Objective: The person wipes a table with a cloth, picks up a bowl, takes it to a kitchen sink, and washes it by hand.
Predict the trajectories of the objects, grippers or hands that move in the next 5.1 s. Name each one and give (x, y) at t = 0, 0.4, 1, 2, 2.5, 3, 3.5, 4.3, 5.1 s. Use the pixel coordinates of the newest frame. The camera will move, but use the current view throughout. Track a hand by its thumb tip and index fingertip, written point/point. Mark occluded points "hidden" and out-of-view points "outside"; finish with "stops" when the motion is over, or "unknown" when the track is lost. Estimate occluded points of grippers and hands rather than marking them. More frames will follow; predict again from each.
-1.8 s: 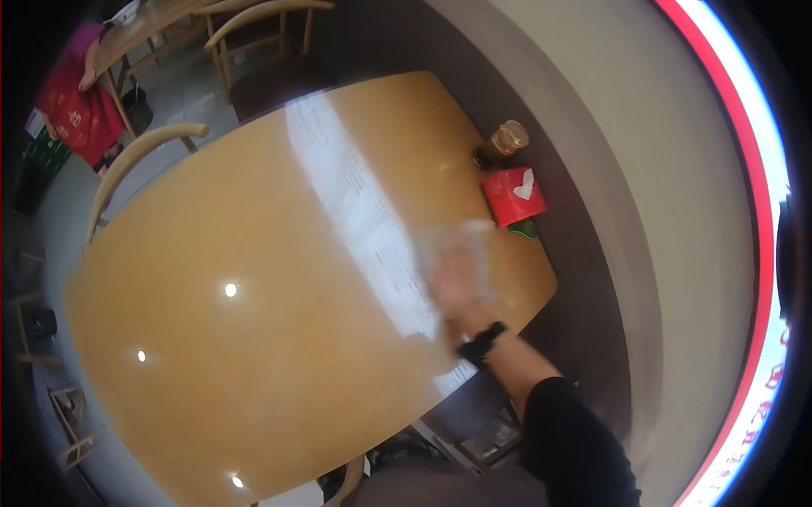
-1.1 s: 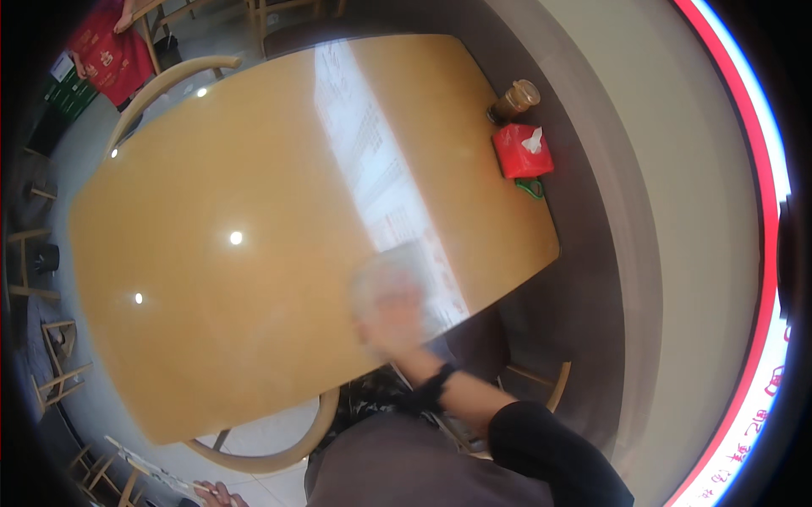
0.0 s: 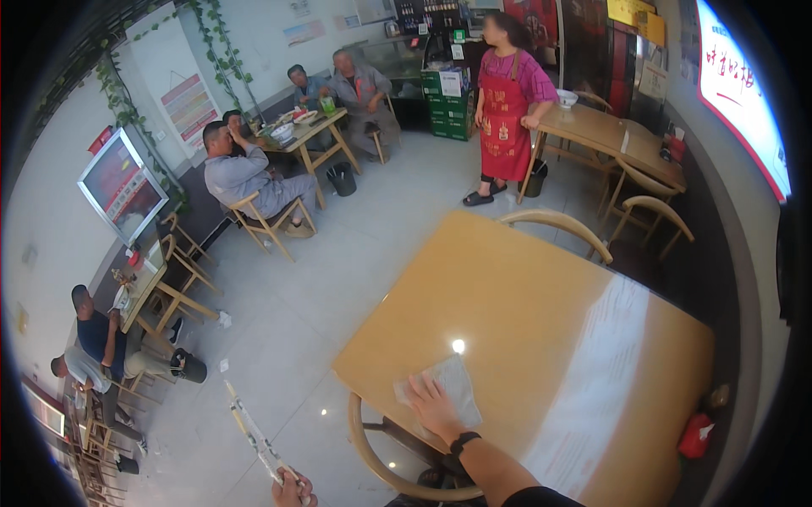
grey wiping cloth: (441, 395) (595, 477) (660, 393) (578, 428) (575, 447) (565, 445) (574, 448) (568, 445) (574, 450)
bunch of wrapped chopsticks: (255, 437) (284, 411) (320, 419) (362, 321) (386, 268) hidden hidden hidden (334, 378)
left hand: (290, 473)/(297, 478) (306, 437)/(312, 440) (350, 450)/(355, 454) outside (384, 300)/(391, 312) (295, 417)/(299, 412) (308, 480)/(310, 479) (315, 456)/(315, 457) (343, 407)/(343, 404)
right hand: (415, 402)/(411, 386) (595, 470)/(614, 459) (650, 374)/(666, 364) (558, 431)/(574, 411) (553, 449)/(568, 432) (555, 455)/(569, 438) stops

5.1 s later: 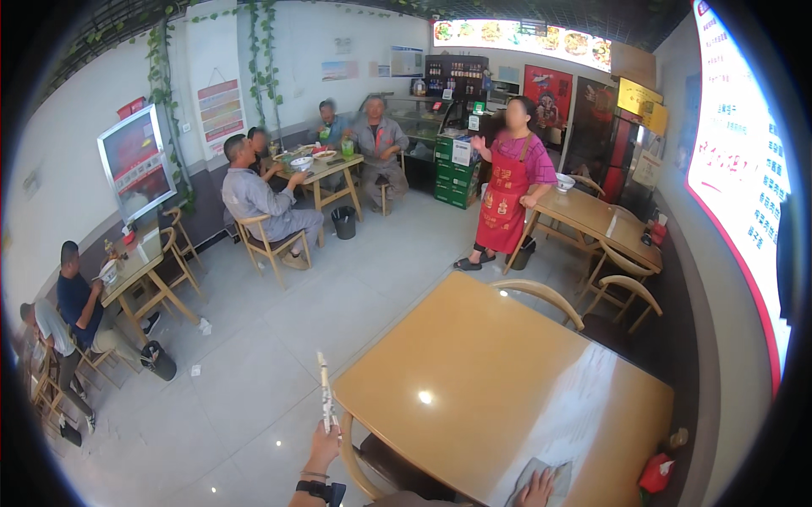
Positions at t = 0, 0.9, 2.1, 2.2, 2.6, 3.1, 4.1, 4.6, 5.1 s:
grey wiping cloth: (542, 483) (600, 471) (569, 396) (525, 386) (625, 452) (433, 443) (570, 449) (396, 419) (571, 347)
bunch of wrapped chopsticks: (327, 398) hidden hidden hidden hidden (296, 397) (286, 414) (289, 412) (267, 442)
left hand: (332, 426)/(332, 423) (324, 444)/(312, 436) (357, 436)/(349, 432) (376, 444)/(367, 430) (342, 441)/(341, 431) (319, 445)/(313, 433) (296, 445)/(303, 435) (318, 455)/(312, 446) (314, 500)/(307, 494)
right hand: (528, 487)/(539, 471) (595, 466)/(609, 453) (544, 391)/(553, 377) (512, 387)/(520, 370) (614, 442)/(629, 434) (407, 451)/(409, 435) (561, 450)/(574, 433) (382, 427)/(380, 416) (562, 340)/(573, 337)

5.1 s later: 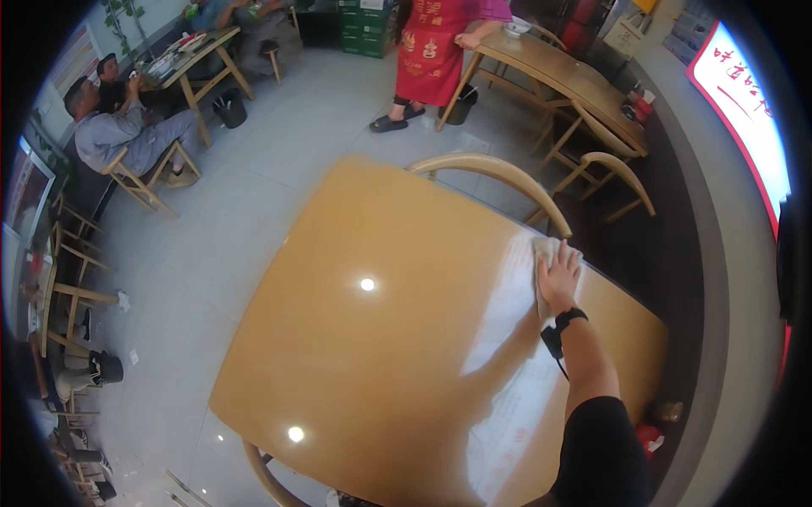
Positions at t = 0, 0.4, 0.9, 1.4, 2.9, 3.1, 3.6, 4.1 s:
grey wiping cloth: (553, 266) (315, 281) (457, 345) (308, 398) (385, 202) (409, 214) (344, 61) outside
bunch of wrapped chopsticks: (188, 492) outside (165, 495) (139, 478) (131, 170) (171, 104) outside outside
left hand: outside outside outside/(194, 506) (158, 502)/(164, 501) (131, 188)/(136, 186) (170, 123)/(176, 123) (287, 18)/(294, 22) outside/(326, 1)
right hand: (541, 256)/(556, 249) (302, 301)/(291, 277) (449, 349)/(456, 327) (296, 403)/(303, 381) (382, 180)/(404, 180) (412, 199)/(427, 203) (352, 49)/(351, 53) outside

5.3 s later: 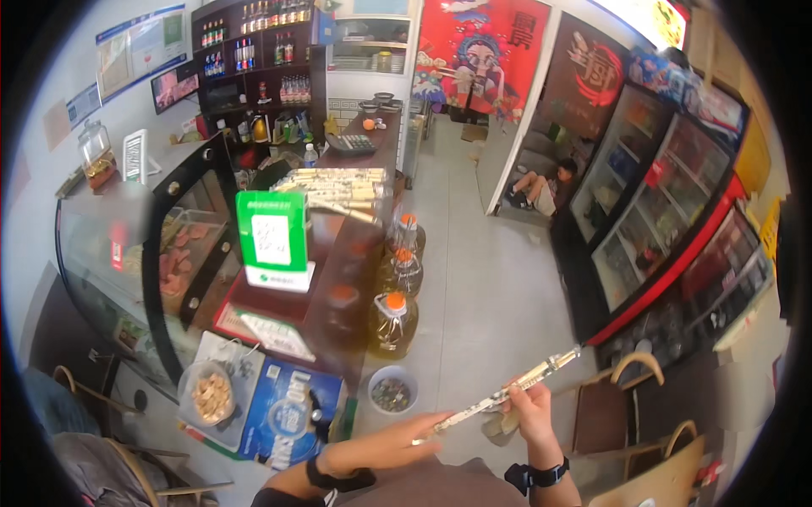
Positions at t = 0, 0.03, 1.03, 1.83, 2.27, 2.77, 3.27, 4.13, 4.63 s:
grey wiping cloth: (501, 423) (503, 408) (442, 256) (481, 388) (509, 428) (540, 324) (552, 251) (547, 174) (508, 106)
bunch of wrapped chopsticks: (505, 394) (508, 372) (361, 213) hidden hidden hidden hidden hidden hidden
white bowl with blue rim: hidden hidden outside outside outside (627, 504) (553, 301) (488, 137) (470, 119)
pair of bare wooden chopsticks: hidden hidden hidden outside outside (612, 501) (546, 290) (497, 144) (479, 123)
red printed door curtain: (480, 57) (480, 57) (480, 57) (480, 57) (480, 57) (480, 57) (480, 57) (480, 57) (512, 78)
left hand: (425, 434)/(439, 408) (451, 421)/(465, 396) (408, 257)/(386, 252) (627, 485)/(622, 491) outside (620, 487)/(611, 500) (562, 343)/(541, 344) (478, 155)/(476, 158) (463, 133)/(462, 136)
right hand: (512, 389)/(508, 386) (511, 371)/(507, 368) (429, 246)/(429, 250) (464, 400)/(462, 403) (513, 421)/(507, 428) (545, 360)/(540, 366) (534, 243)/(533, 247) (550, 165)/(548, 167) (516, 94)/(517, 96)

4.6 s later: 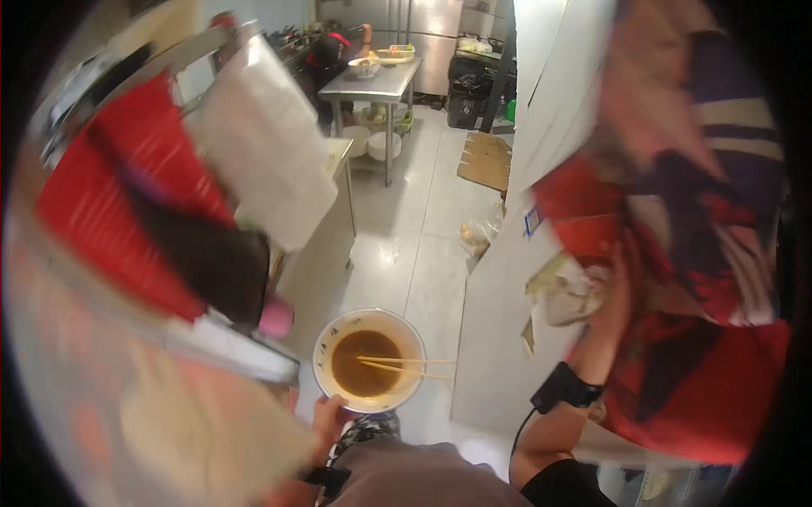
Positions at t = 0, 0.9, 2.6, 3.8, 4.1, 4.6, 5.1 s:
grey wiping cloth: (561, 294) (485, 143) (505, 118) (531, 131) (556, 105) (590, 112) (590, 118)
white bowl with blue rim: (369, 360) (454, 95) (529, 111) (557, 134) (578, 108) (588, 103) (588, 110)
pair of bare wooden chopsticks: (406, 366) (463, 95) hidden hidden hidden hidden hidden
left hand: (343, 395)/(348, 386) (431, 106)/(431, 113) (436, 94)/(433, 95) (552, 99)/(552, 103) (569, 97)/(570, 107) (578, 104)/(579, 108) (580, 109)/(579, 113)
right hand: (621, 241)/(619, 235) (481, 124)/(471, 131) (521, 118)/(521, 127) (543, 128)/(541, 140) (568, 107)/(569, 117) (596, 112)/(600, 118) (596, 119)/(599, 125)

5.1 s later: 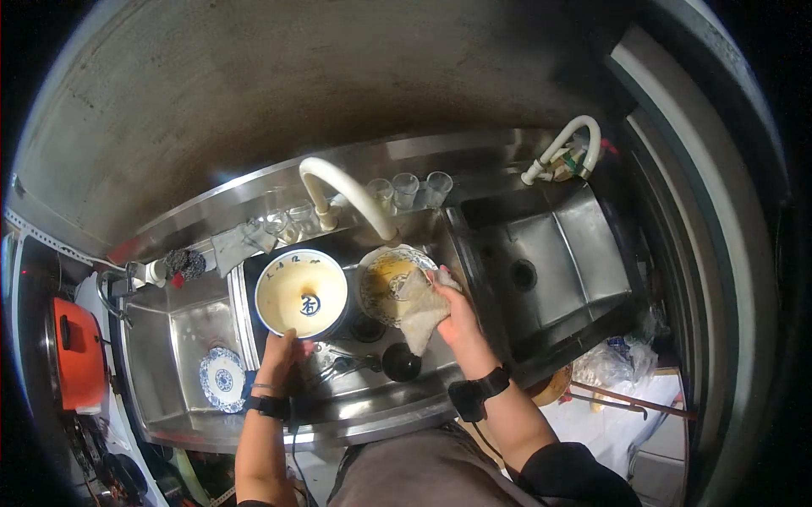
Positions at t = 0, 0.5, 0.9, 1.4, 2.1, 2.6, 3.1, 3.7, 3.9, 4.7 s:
grey wiping cloth: (421, 308) (428, 330) (412, 290) (419, 291) (402, 297) (402, 293) (400, 301) (434, 297) (415, 296) (396, 298)
white faucet handle: (340, 200) (342, 190) (355, 198) (361, 195) stops
left hand: (291, 325)/(299, 323) (361, 207)/(349, 186) (368, 227)/(367, 208) (405, 268)/(406, 271) (376, 274)/(382, 272) (371, 296)/(376, 291) (399, 276)/(402, 281) (415, 282)/(417, 286) (411, 275)/(413, 283) (394, 287)/(391, 276)
right hand: (435, 282)/(437, 265) (423, 309)/(422, 301) (409, 278)/(410, 282) (432, 253)/(419, 251) (435, 285)/(422, 275) (423, 268)/(416, 258) (415, 269)/(402, 277) (422, 267)/(416, 278) (415, 267)/(409, 279) (416, 294)/(392, 302)

